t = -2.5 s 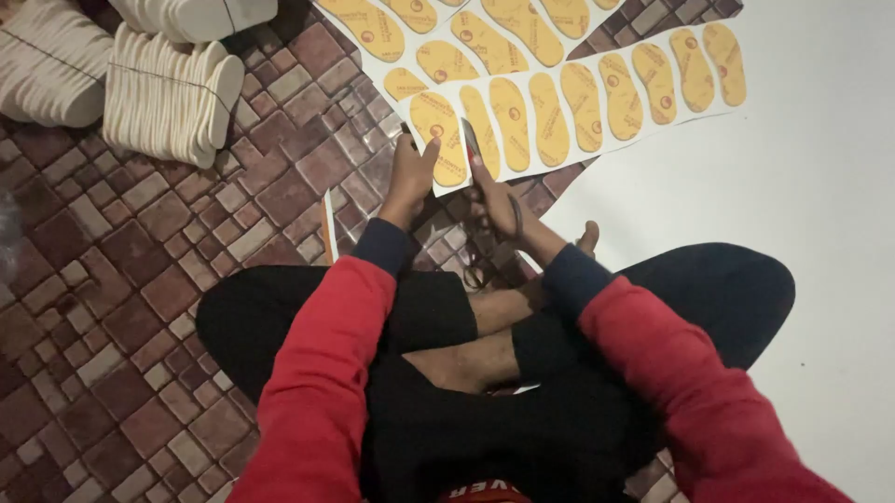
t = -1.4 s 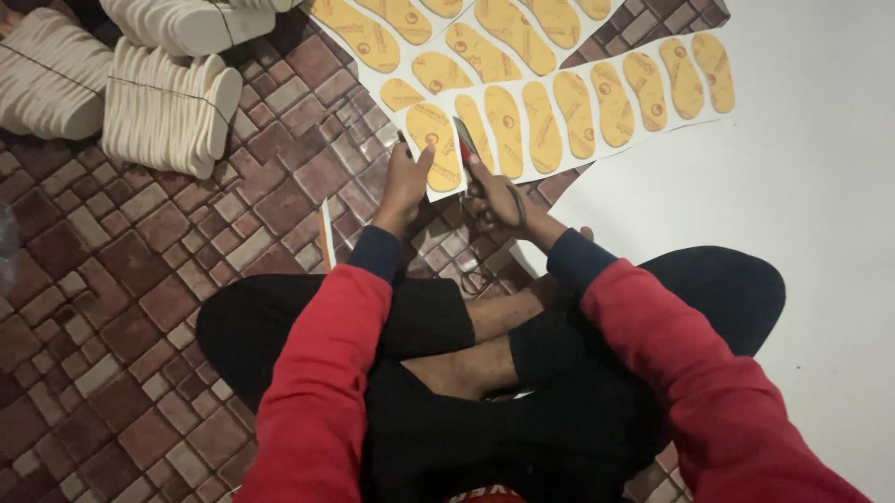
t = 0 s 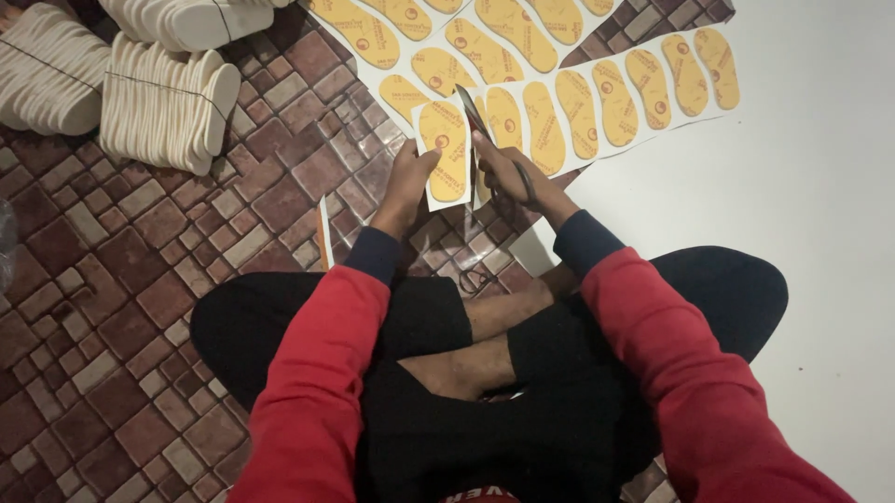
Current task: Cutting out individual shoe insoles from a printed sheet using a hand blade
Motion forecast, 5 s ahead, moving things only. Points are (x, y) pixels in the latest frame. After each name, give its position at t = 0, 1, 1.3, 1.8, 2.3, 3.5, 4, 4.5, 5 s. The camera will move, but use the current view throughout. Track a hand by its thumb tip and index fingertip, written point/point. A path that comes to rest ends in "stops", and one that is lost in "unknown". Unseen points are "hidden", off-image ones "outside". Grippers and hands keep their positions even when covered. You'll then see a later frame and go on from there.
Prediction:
large metal scissors: (485, 144) (468, 165) (480, 173) (466, 228) (466, 226) (471, 199) (477, 198) (481, 189) (482, 182)
white strip of yellow insoles: (594, 108) (592, 110) (571, 115) (567, 115) (568, 114) (565, 116) (564, 117) stops
cut yellow insole piece: (443, 152) (360, 152) stops
left hand: (452, 148)/(446, 142) (457, 168)/(440, 158) (455, 158)/(447, 151) (448, 142)/(435, 133) (445, 142)/(436, 134) (439, 145)/(432, 139) (449, 143)/(426, 137) (442, 146)/(426, 141) (453, 154)/(428, 147)
right hand: (468, 133)/(484, 180) (460, 198)/(481, 184) (439, 192)/(463, 200) (455, 209)/(450, 248) (466, 199)/(446, 242) (460, 180)/(453, 226) (454, 191)/(456, 235) (460, 184)/(466, 216) (462, 177)/(474, 217)

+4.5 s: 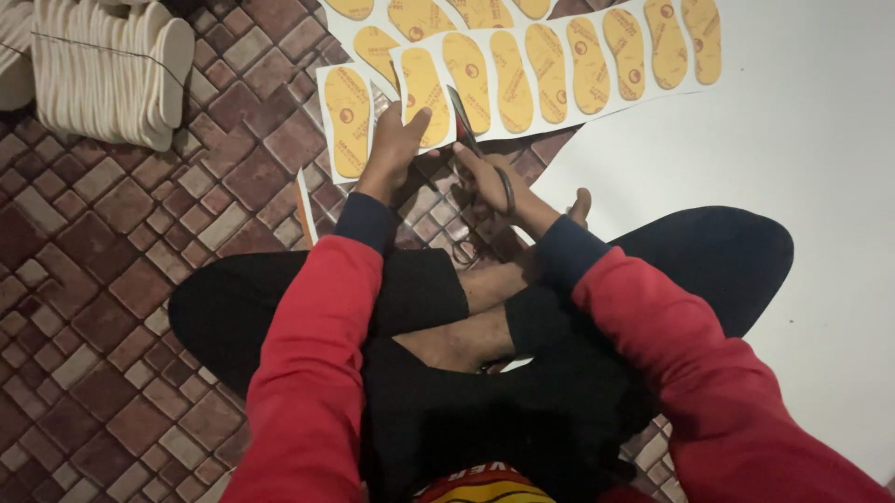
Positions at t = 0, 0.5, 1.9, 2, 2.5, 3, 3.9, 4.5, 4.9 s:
large metal scissors: (473, 154) (474, 145) (494, 111) (488, 117) (479, 121) (460, 170) (455, 170) (456, 164) (459, 157)
white strip of yellow insoles: (559, 68) (560, 76) (578, 73) (577, 70) (576, 70) (532, 70) stops
cut yellow insole piece: hidden hidden (362, 124) (357, 120) (344, 118) stops
left hand: (428, 106)/(410, 101) (441, 115)/(412, 109) (374, 136)/(356, 133) (367, 141)/(342, 127) (445, 118)/(444, 133) (405, 97)/(406, 110) (418, 99)/(403, 92) (421, 102)/(407, 95) (426, 107)/(407, 94)
right hand: (450, 149)/(457, 183) (452, 141)/(467, 185) (468, 139)/(492, 140) (464, 151)/(490, 146) (458, 148)/(479, 145) (435, 169)/(453, 205) (427, 158)/(425, 190) (437, 156)/(437, 198) (446, 145)/(430, 168)

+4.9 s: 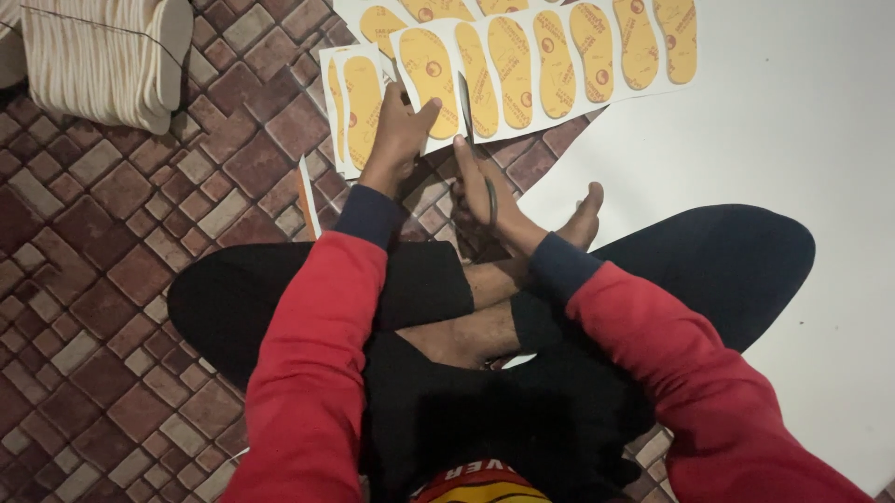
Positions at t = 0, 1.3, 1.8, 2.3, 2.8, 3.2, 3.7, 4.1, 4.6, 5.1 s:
large metal scissors: (471, 151) (475, 122) (475, 112) (483, 92) (483, 87) (493, 82) (460, 125) (477, 104) (451, 183) (453, 181)
white strip of yellow insoles: (547, 61) (547, 62) (544, 63) (564, 67) (576, 61) (565, 72) (565, 68) (546, 61) (534, 58) (533, 59)
cut yellow insole piece: hidden hidden hidden (436, 99) (436, 100) (410, 87) (372, 100) stops
left hand: (437, 96)/(417, 81) (435, 100)/(410, 86) (432, 100)/(416, 87) (439, 113)/(414, 90) (435, 115)/(403, 87) (402, 109)/(368, 77) (424, 114)/(414, 102) (463, 109)/(455, 109) (433, 83)/(421, 82) (439, 77)/(413, 80)
right hand: (458, 138)/(439, 162) (463, 118)/(453, 146) (465, 112)/(456, 110) (469, 100)/(464, 121) (469, 94)/(483, 129) (476, 92)/(474, 115) (466, 164)/(478, 145) (442, 147)/(466, 135) (443, 168)/(428, 213) (449, 171)/(426, 211)

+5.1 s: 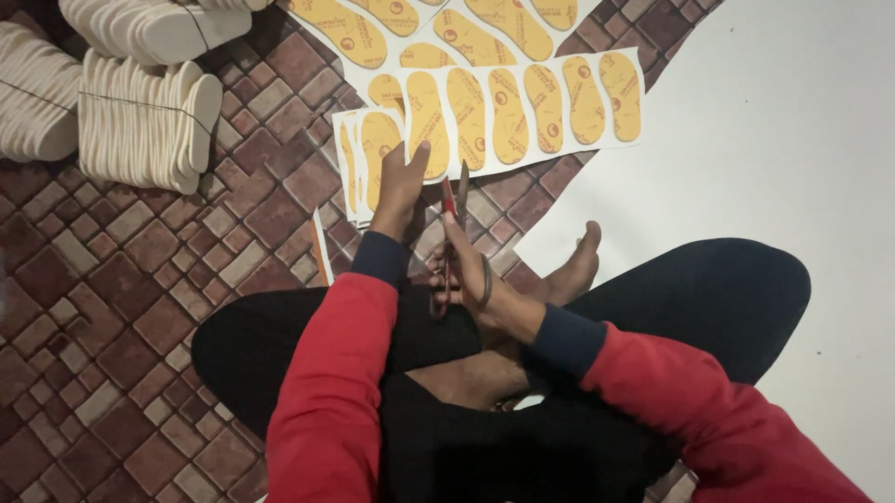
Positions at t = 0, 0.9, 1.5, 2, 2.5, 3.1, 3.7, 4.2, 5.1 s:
large metal scissors: (454, 224) (462, 208) (467, 201) (468, 205) (472, 198) (468, 188) (475, 183) (477, 173) (484, 177)
white strip of yellow insoles: (523, 112) (525, 114) (522, 115) (519, 115) (518, 118) (517, 124) (523, 135) (532, 135) (540, 135)
cut yellow insole piece: hidden hidden hidden hidden hidden hidden hidden (442, 174) (393, 167)
left hand: (439, 132)/(415, 135) (433, 141)/(422, 133) (425, 152)/(420, 142) (422, 153)/(420, 144) (422, 159)/(399, 150) (432, 168)/(419, 150) (450, 181)/(443, 159) (456, 185)/(453, 167) (390, 188)/(360, 156)
right hand: (449, 214)/(431, 251) (439, 203)/(436, 235) (455, 192)/(435, 222) (454, 195)/(454, 235) (436, 173)/(447, 198) (426, 180)/(446, 231) (433, 178)/(457, 224) (436, 165)/(452, 207) (488, 209)/(497, 198)

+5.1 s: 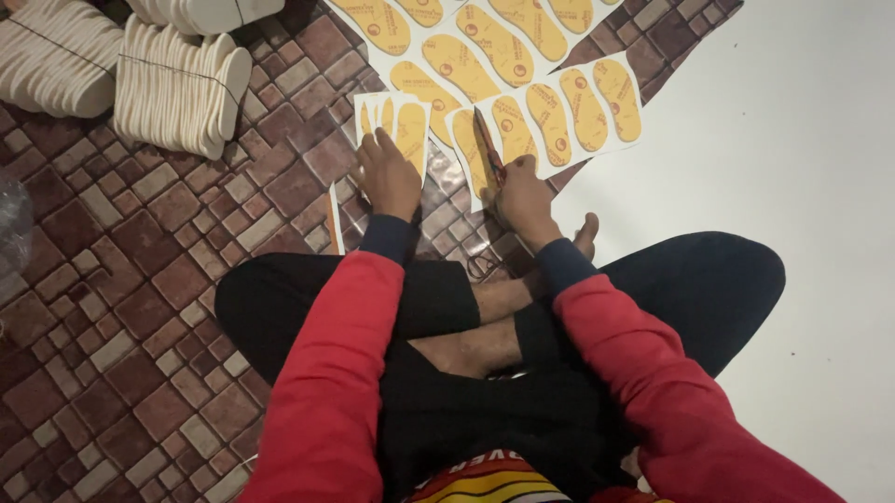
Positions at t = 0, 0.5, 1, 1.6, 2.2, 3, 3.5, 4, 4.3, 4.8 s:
large metal scissors: (494, 162) (484, 163) (469, 194) (454, 207) (455, 206) (471, 190) (474, 183) (475, 176) (481, 172) (482, 164)
white strip of yellow insoles: (548, 126) (549, 122) (515, 114) (502, 105) (499, 103) (508, 113) (512, 119) (513, 123) (517, 128) (519, 127)
cut yellow insole piece: (410, 145) (412, 118) stops
left hand: (404, 166)/(379, 134) (470, 170)/(461, 171) (442, 142)/(438, 150) (436, 123)/(439, 135) (438, 121)/(439, 124) (439, 141)/(436, 141) (455, 151)/(450, 152) (453, 155)/(450, 156) stops
right hand: (494, 192)/(504, 183) (474, 189)/(494, 185) (449, 192)/(451, 209) (450, 197)/(441, 235) (449, 196)/(436, 231) (455, 184)/(451, 224) (439, 165)/(437, 197) (454, 165)/(445, 214) (466, 150)/(452, 210) (478, 155)/(471, 198)

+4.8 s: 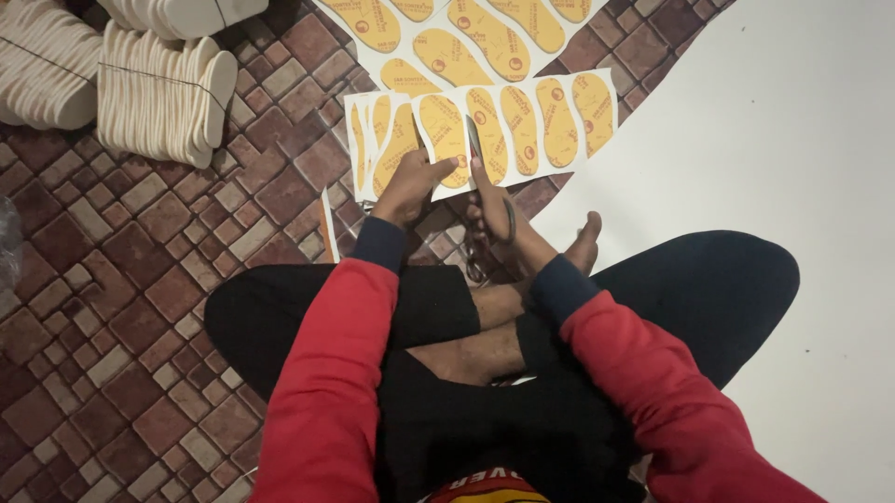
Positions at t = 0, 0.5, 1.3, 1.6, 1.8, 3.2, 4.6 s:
large metal scissors: (480, 170) (482, 161) (501, 161) (493, 168) (498, 154) (470, 188) (467, 184)
white strip of yellow insoles: (517, 129) (521, 130) (547, 142) (548, 140) (527, 137) (468, 112) (482, 124)
cut yellow insole piece: hidden (443, 145) (392, 135) (382, 138) stops
left hand: (451, 165)/(450, 163) (455, 161)/(454, 164) (403, 167)/(377, 148) (436, 159)/(418, 144) (491, 166)/(485, 174) (439, 138)/(417, 125) (442, 140)/(404, 130)
right hand: (475, 161)/(469, 206) (463, 156)/(464, 207) (477, 188)/(504, 182) (480, 197)/(501, 186) (470, 187)/(489, 179) (458, 180)/(452, 216) (458, 178)/(460, 224)

